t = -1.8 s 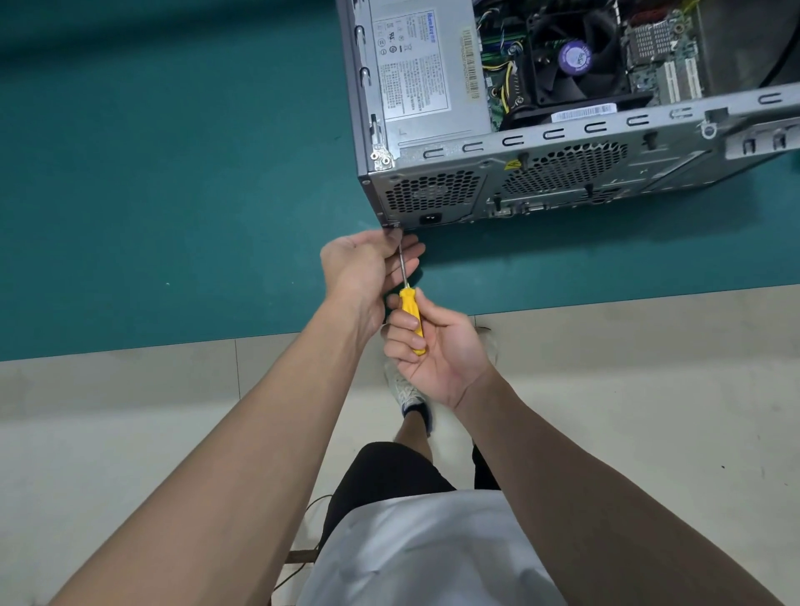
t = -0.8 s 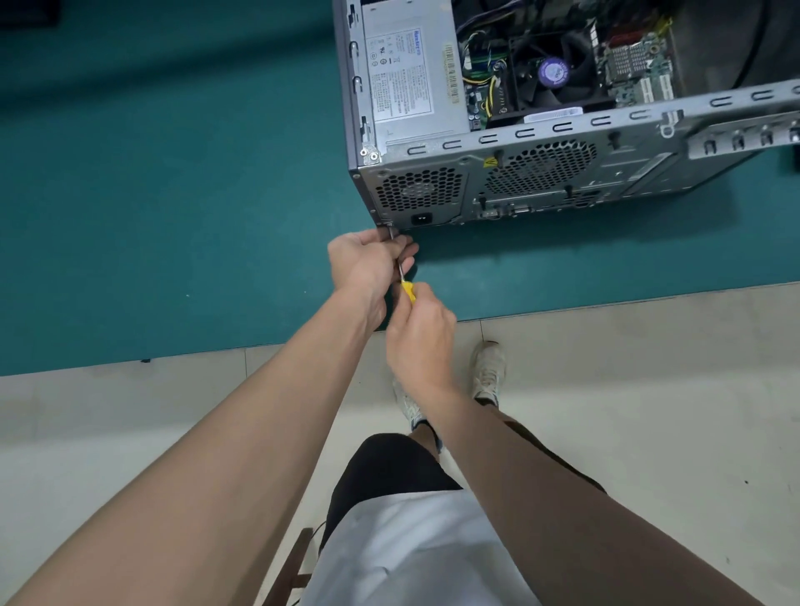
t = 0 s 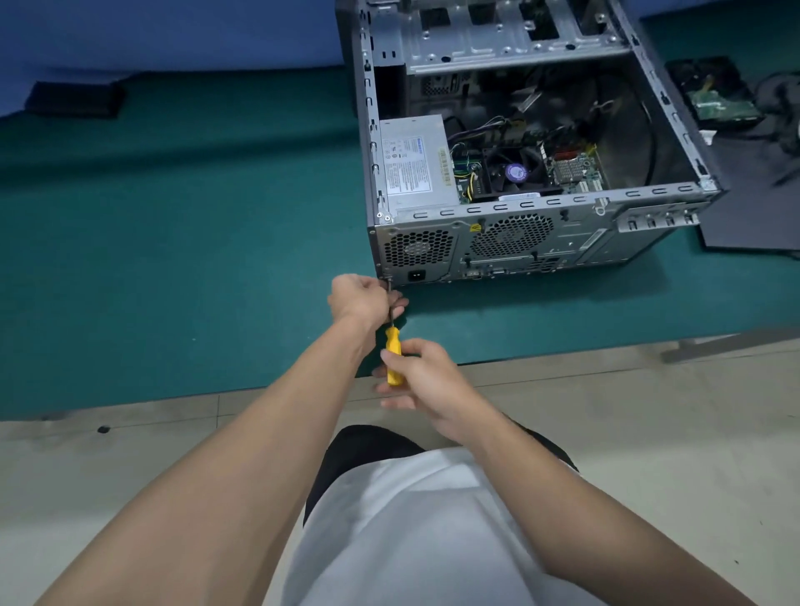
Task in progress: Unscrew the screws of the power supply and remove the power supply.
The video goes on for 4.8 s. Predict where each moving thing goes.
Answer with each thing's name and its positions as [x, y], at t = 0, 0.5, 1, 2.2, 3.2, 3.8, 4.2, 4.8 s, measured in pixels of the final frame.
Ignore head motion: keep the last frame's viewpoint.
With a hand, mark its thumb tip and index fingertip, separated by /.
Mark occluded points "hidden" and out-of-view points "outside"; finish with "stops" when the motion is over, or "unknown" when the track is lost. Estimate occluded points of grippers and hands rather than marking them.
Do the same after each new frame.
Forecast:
yellow-handled screwdriver: [392, 337] [397, 336] [404, 336] [405, 337] [400, 340] [397, 340] [396, 338] [408, 333]
right hand: [382, 352]/[382, 353] [388, 354]/[383, 349] [391, 357]/[386, 352] [394, 359]/[391, 355] [390, 362]/[399, 351] [380, 357]/[391, 353] [377, 354]/[396, 347] [398, 347]/[408, 340]

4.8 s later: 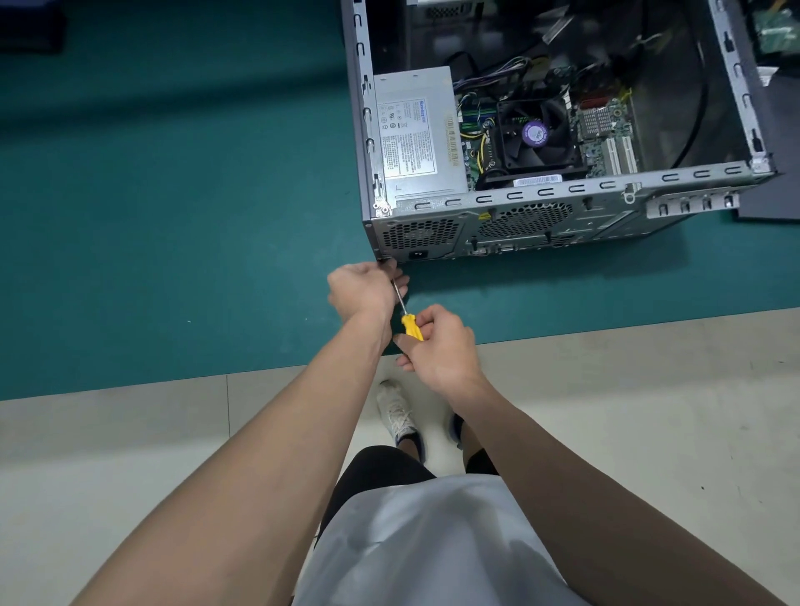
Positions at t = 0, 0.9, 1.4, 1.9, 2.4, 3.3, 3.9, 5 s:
yellow-handled screwdriver: [409, 322] [717, 129] outside [711, 4] [718, 50] [745, 142] hidden hidden
left hand: [387, 273]/[391, 271] [591, 154]/[587, 144] outside outside outside [463, 20]/outside [444, 33]/outside [440, 42]/outside
right hand: [398, 332]/[409, 327] [608, 144]/[618, 164] outside/[790, 6] [677, 40]/[678, 47] [699, 74]/[691, 83] [761, 38]/[754, 38] [558, 54]/[548, 49] [551, 80]/[529, 52]

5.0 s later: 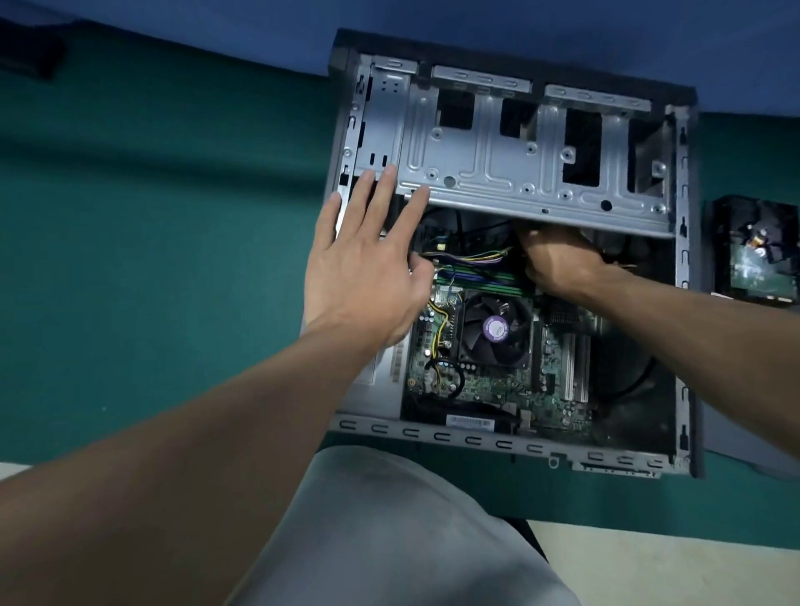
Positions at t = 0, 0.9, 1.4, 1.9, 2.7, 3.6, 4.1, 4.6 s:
right hand: [534, 259]/[521, 223] [539, 257]/[528, 231] [543, 251]/[524, 224] [520, 245]/[517, 228] [537, 256]/[527, 232] [537, 257]/[532, 237] [517, 258]/[511, 239] [537, 248]/[526, 230]

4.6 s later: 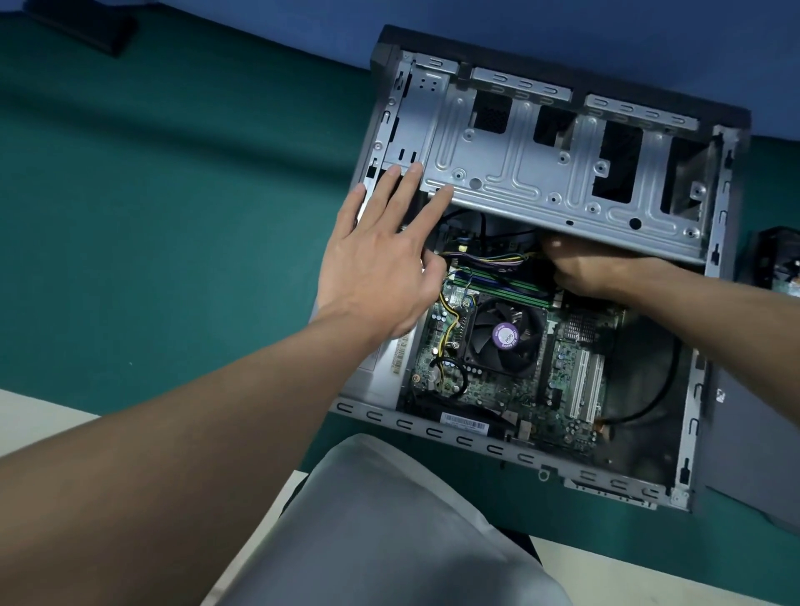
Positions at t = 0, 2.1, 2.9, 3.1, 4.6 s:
left hand: [433, 245]/[441, 176] [432, 245]/[440, 176] [430, 247]/[441, 179] [431, 246]/[439, 177] [436, 380]/[433, 379]

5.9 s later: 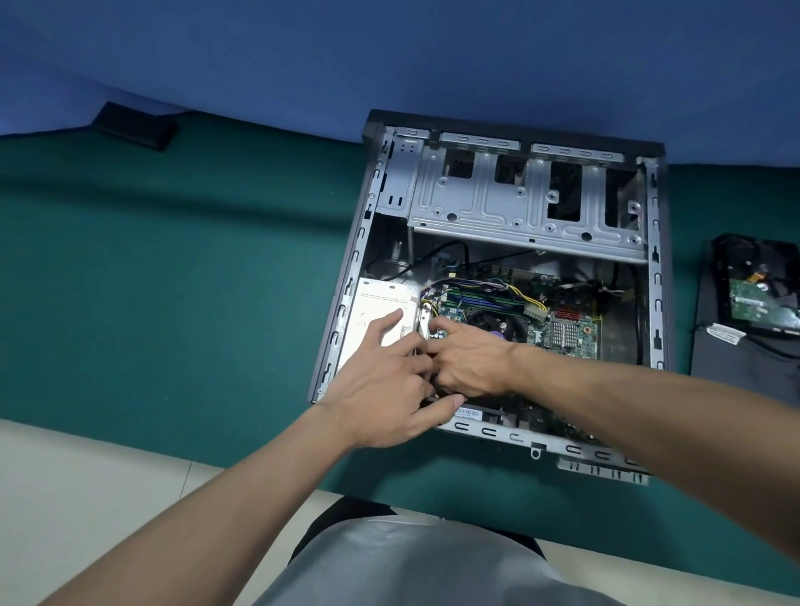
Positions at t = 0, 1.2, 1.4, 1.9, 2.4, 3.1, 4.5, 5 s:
grey metal power supply with cables: [374, 320] [374, 320] [374, 320] [374, 320] [374, 320] [374, 320] [349, 350] [351, 331]
left hand: [461, 392]/[424, 400] [465, 392]/[429, 398] [463, 391]/[422, 398] [465, 391]/[423, 397] [463, 393]/[456, 351] [343, 402]/[355, 344] [372, 421]/[367, 329] [371, 325]/[355, 309]
right hand: [443, 379]/[468, 383] [437, 373]/[459, 382] [441, 371]/[460, 381] [537, 290]/[519, 272] [537, 330]/[532, 289] [357, 422]/[399, 348] [375, 412]/[410, 323] [364, 382]/[347, 243]

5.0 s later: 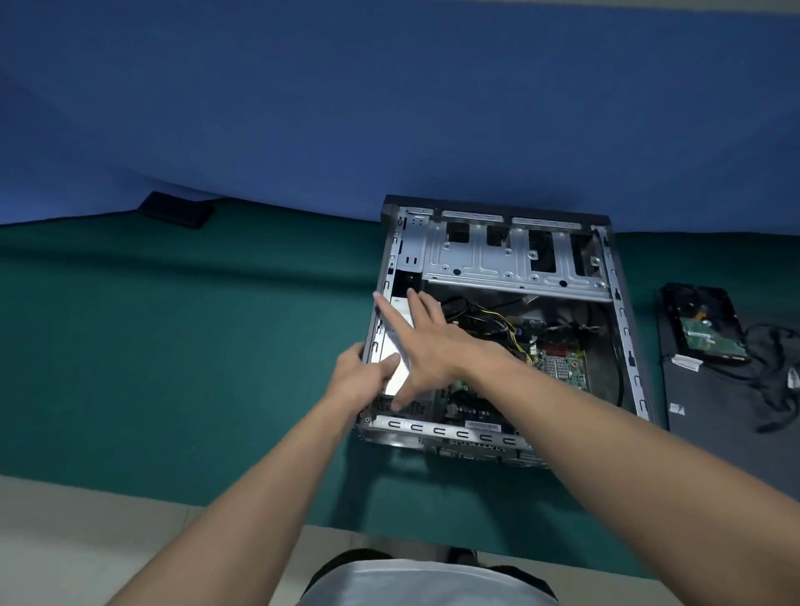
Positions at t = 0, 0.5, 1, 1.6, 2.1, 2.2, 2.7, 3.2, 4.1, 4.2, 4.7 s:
grey metal power supply with cables: [400, 346] [399, 349] [427, 358] [438, 357] [466, 332] [479, 339] [571, 304] [694, 290] [765, 331] [768, 347] outside
left hand: [397, 358]/[379, 348] [410, 364]/[381, 347] [414, 347]/[388, 345] [427, 343]/[374, 338] [375, 320]/[367, 327] [380, 311]/[373, 311] [482, 293]/[500, 314] [634, 311]/[681, 319] outside outside outside
right hand: [395, 406]/[379, 289] [410, 406]/[382, 294] [414, 401]/[409, 309] [412, 331]/[464, 320] [480, 295]/[530, 295] [511, 299]/[538, 310] [700, 288]/[632, 290] outside outside outside/[784, 343] outside

